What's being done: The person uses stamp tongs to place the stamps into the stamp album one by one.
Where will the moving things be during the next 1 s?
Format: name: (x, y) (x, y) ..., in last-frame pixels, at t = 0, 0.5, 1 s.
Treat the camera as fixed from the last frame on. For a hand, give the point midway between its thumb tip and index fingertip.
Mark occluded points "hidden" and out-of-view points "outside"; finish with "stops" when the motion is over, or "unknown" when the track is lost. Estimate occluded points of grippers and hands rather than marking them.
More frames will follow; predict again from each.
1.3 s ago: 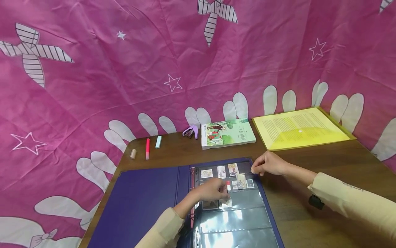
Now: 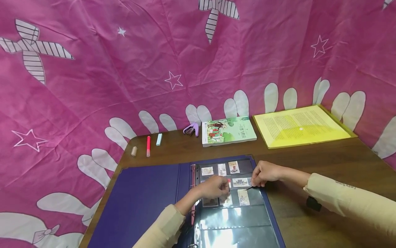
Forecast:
metal stamp tongs: (250, 187) (254, 185) (253, 173)
right hand: (252, 186) (252, 184) (257, 173)

